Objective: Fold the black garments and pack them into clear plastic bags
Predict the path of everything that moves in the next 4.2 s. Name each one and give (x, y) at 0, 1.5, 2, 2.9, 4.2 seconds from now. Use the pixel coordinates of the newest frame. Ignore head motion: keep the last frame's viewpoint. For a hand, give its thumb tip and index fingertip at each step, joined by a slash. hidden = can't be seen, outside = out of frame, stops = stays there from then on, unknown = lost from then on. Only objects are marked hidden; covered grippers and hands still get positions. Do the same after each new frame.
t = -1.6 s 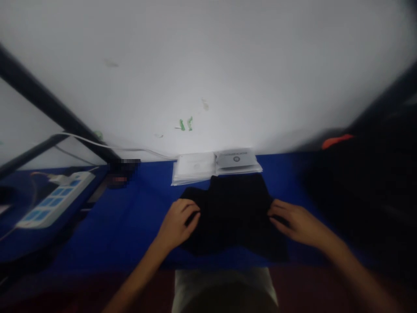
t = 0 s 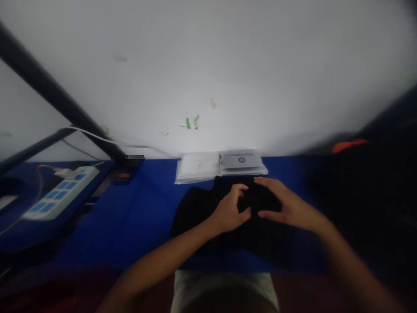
black garment: (242, 198) (239, 195) (235, 193) (241, 200) (243, 200)
clear plastic bag with printed logo: (198, 165) (195, 171) (194, 194) (219, 183) (223, 190)
left hand: (250, 209)/(247, 189) (188, 187)/(187, 181) (211, 198)/(211, 202) (225, 219)/(221, 215) (236, 225)/(233, 222)
right hand: (262, 210)/(256, 181) (244, 203)/(234, 187) (239, 195)/(235, 186) (238, 186)/(236, 180) (234, 196)/(232, 177)

